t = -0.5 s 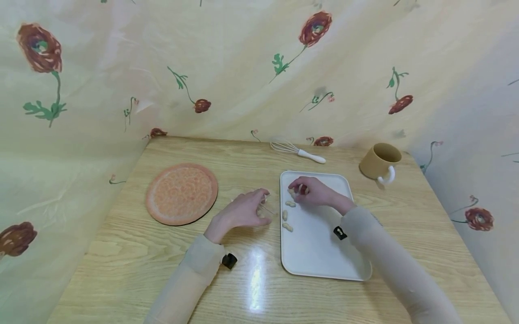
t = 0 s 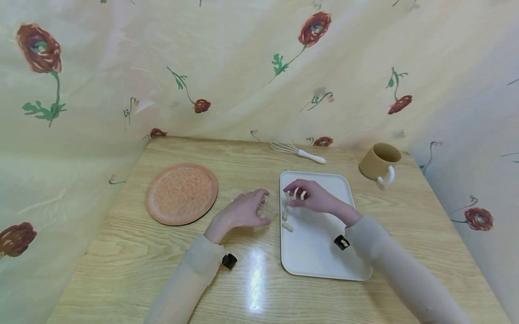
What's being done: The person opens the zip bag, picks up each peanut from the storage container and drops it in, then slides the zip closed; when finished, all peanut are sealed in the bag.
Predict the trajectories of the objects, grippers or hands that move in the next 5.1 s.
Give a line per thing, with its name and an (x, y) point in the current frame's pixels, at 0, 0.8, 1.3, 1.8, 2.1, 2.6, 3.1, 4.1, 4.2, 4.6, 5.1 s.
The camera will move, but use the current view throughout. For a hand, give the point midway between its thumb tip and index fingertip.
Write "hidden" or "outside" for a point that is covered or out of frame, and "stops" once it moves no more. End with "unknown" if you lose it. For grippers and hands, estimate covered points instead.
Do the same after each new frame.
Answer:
peanut in shell: (287, 194) (274, 203) (271, 207) hidden hidden hidden hidden hidden hidden hidden hidden
right hand: (296, 198) (283, 207) (282, 207) (284, 207) (288, 206) (298, 200) (299, 204) (299, 205) (299, 205) (296, 203) (288, 205)

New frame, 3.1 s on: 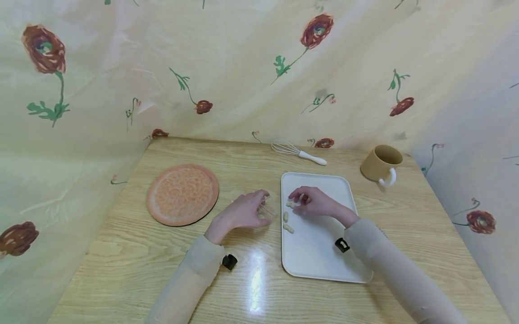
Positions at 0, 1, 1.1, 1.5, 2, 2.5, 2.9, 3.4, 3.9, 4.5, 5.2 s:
peanut in shell: (290, 204) (290, 205) (290, 204) (288, 202) (280, 203) (273, 209) (271, 211) hidden hidden hidden hidden
right hand: (301, 205) (300, 206) (300, 206) (297, 204) (289, 206) (283, 210) (281, 211) (284, 209) (290, 205) (297, 208) (293, 217)

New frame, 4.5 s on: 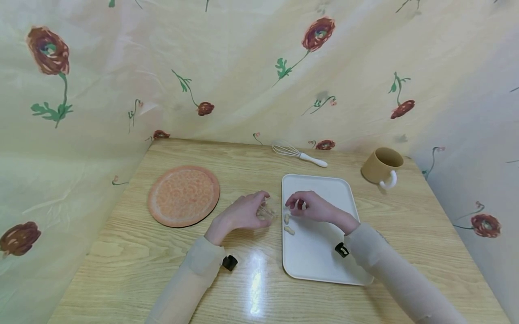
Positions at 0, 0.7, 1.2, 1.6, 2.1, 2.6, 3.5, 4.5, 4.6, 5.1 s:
peanut in shell: (286, 219) (286, 219) (287, 217) (287, 216) (288, 212) (286, 212) (294, 217) (282, 202) (279, 202) (271, 207)
right hand: (298, 210) (293, 218) (294, 219) (295, 219) (296, 214) (294, 213) (301, 220) (290, 205) (287, 205) (280, 208)

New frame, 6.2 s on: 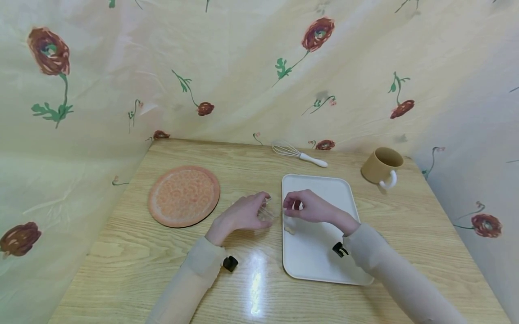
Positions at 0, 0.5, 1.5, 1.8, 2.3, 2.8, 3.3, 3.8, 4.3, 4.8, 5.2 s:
peanut in shell: (289, 230) (289, 230) (288, 229) (289, 228) (288, 209) (272, 205) (266, 210) hidden hidden hidden hidden
right hand: (294, 211) (298, 224) (297, 232) (298, 230) (296, 213) (281, 208) (278, 212) (280, 211) (287, 204) (283, 208) (283, 211)

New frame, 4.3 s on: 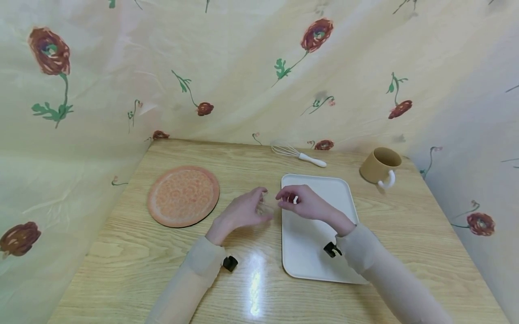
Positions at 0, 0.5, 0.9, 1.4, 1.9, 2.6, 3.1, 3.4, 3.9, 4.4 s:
clear plastic zip bag: (263, 211) (263, 211) (260, 214) (259, 226) (262, 222) stops

